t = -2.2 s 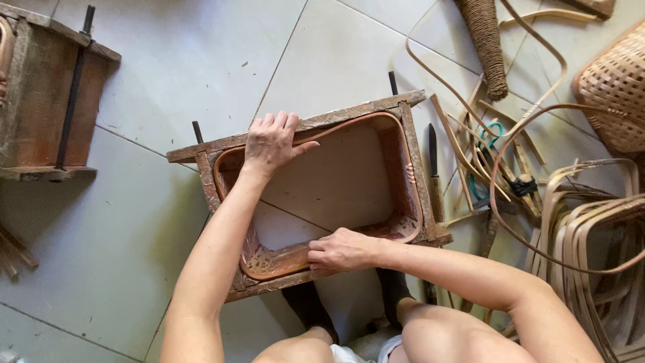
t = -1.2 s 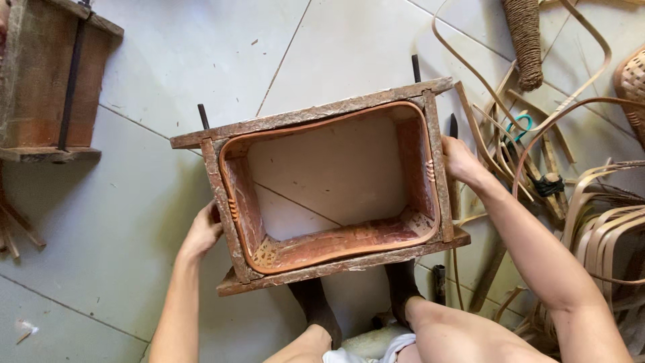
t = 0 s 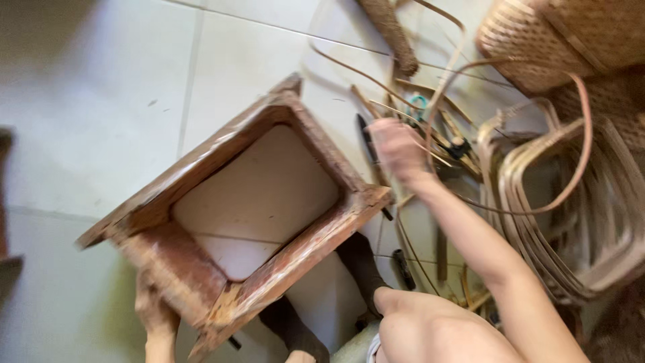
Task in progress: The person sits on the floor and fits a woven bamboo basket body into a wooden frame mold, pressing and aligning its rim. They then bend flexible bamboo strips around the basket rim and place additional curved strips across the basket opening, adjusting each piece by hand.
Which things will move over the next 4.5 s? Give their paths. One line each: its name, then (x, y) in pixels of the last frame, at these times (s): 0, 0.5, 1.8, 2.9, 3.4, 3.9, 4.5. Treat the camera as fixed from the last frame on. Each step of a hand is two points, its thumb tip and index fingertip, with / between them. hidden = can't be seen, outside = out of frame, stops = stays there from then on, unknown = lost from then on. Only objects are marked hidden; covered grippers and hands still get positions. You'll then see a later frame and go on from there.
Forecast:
wooden frame mold: (247, 214) (231, 210) (231, 210) (228, 206) (234, 211) (247, 216) (255, 223)
reddish rattan hoop: (509, 136) (533, 133) (254, 156) (246, 178) (249, 176) (261, 179) (258, 186)
left hand: (156, 281)/(154, 263) (150, 276)/(147, 267) (237, 281)/(227, 271) (255, 295)/(229, 288) (260, 287)/(235, 288) (265, 297)/(236, 299) (265, 301)/(238, 303)
right hand: (375, 140)/(376, 128) (465, 164)/(472, 161) (344, 167)/(347, 134) (355, 181)/(343, 162) (367, 195)/(358, 185) (377, 220)/(378, 205) (339, 241)/(341, 238)

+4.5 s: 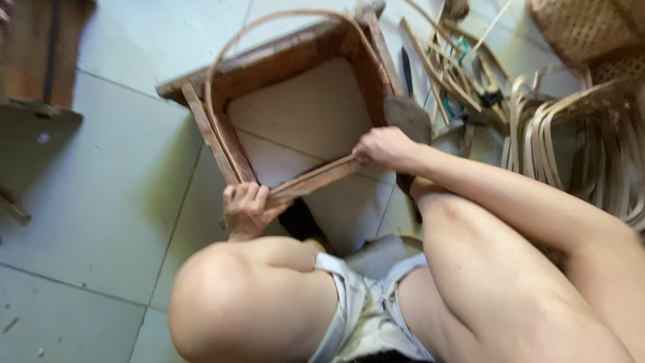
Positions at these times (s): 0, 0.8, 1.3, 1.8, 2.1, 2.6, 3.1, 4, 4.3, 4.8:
reddish rattan hoop: (300, 99) (300, 114) (305, 117) (308, 118) (306, 123) (305, 126) (305, 120) (307, 124) stops
left hand: (289, 202)/(266, 195) (287, 205)/(266, 196) (215, 124)/(200, 125) (256, 92)/(258, 75) (292, 81)/(282, 74) (296, 89)/(289, 82) (300, 82)/(295, 76) (319, 71)/(286, 49) (315, 67)/(289, 51) (312, 91)/(289, 51)
right hand: (365, 161)/(368, 159) (288, 53)/(271, 45) (301, 81)/(280, 69) (301, 78)/(286, 69) (368, 45)/(356, 6) (368, 48)/(355, 11) (433, 142)/(408, 123) (315, 182)/(311, 178) (314, 181)/(308, 177) (346, 185)/(323, 160)

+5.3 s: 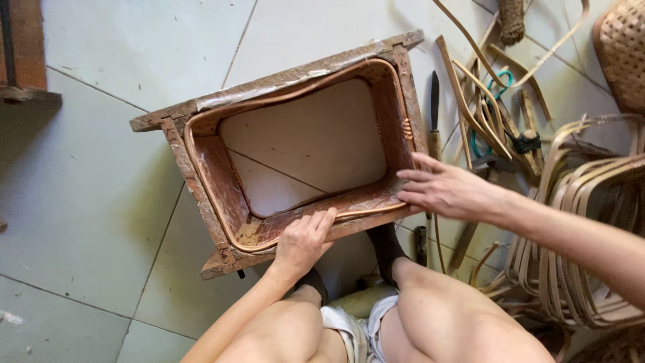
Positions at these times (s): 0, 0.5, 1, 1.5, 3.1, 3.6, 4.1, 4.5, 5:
reddish rattan hoop: (300, 155) (300, 156) (301, 155) (305, 152) (307, 137) stops
woven bamboo basket body: hidden hidden hidden hidden outside outside outside outside (314, 179)
left hand: (333, 244)/(332, 207) (337, 222)/(331, 209) (333, 247)/(336, 212) (330, 243)/(330, 210) outside outside (53, 334)/(4, 333) (54, 339)/(55, 316) (298, 236)/(310, 218)
right hand: (416, 211)/(400, 193) (417, 203)/(412, 199) (382, 236)/(354, 202) (369, 226)/(350, 209) unknown

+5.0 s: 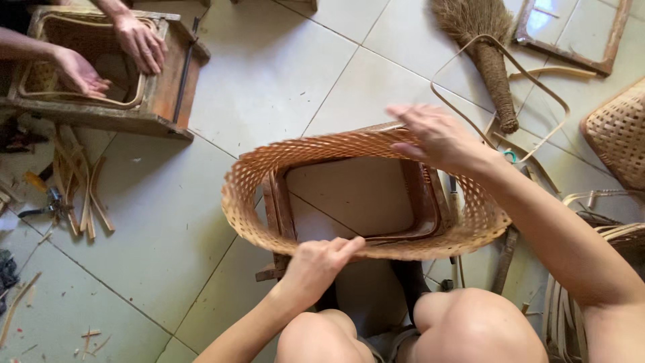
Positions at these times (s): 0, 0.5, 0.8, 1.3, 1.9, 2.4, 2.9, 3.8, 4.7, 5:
woven bamboo basket body: (363, 194) (368, 177) (367, 177) (370, 173) (329, 203) (364, 200) (353, 206) (349, 203) (348, 207) (354, 201)
left hand: (341, 256)/(353, 242) (338, 179)/(341, 146) (340, 172)/(339, 156) (336, 172)/(334, 154) (190, 240)/(184, 213) (290, 238)/(264, 204) (292, 209)/(276, 206) (337, 203)/(339, 197) (381, 239)/(371, 226) (298, 178)/(284, 149)
right hand: (392, 143)/(387, 107) (368, 179)/(366, 160) (373, 186)/(367, 161) (378, 167)/(363, 157) (354, 202)/(343, 191) (390, 198)/(371, 189) (354, 206)/(355, 208) (397, 188)/(393, 161) (418, 203)/(420, 180) (389, 175)/(383, 161)

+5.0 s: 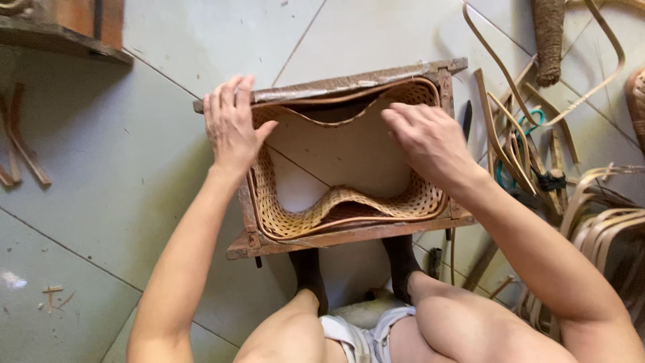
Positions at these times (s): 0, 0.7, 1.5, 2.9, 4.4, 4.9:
left hand: (276, 126)/(256, 87) (315, 165)/(302, 124) (361, 248)/(359, 215) (351, 114)/(340, 84) (365, 121)/(352, 69) unknown
right hand: (392, 134)/(387, 115) (408, 102)/(407, 71) (351, 220)/(342, 215) (354, 157)/(345, 139) (473, 69)/(458, 61) (536, 83)/(536, 77)

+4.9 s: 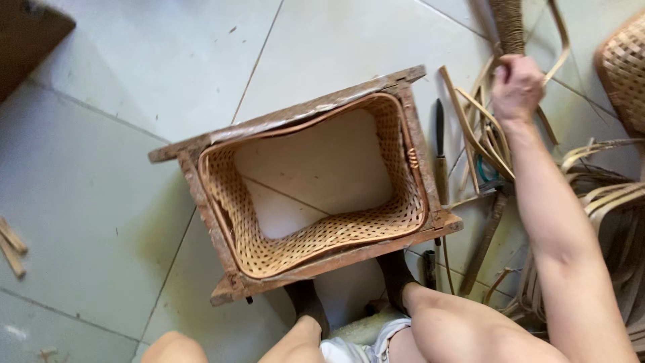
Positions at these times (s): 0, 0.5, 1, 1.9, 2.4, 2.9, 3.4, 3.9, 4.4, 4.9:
woven bamboo basket body: (312, 188) (312, 188) (312, 188) (312, 188) (313, 184) (313, 183) (316, 183) (320, 177) (316, 176) (315, 178)
pale bamboo strip hoop: (509, 35) (403, 82) (349, 141) (321, 170) (318, 169) (318, 175) (318, 174) (316, 168) stops
right hand: (501, 65)/(501, 60) (385, 182)/(388, 166) (487, 18)/(452, 11) (371, 100)/(386, 93) (390, 110)/(378, 97) (395, 151)/(396, 133) (384, 158)/(376, 142) (340, 215)/(334, 212) (336, 203)/(326, 198) (339, 222)/(334, 221)

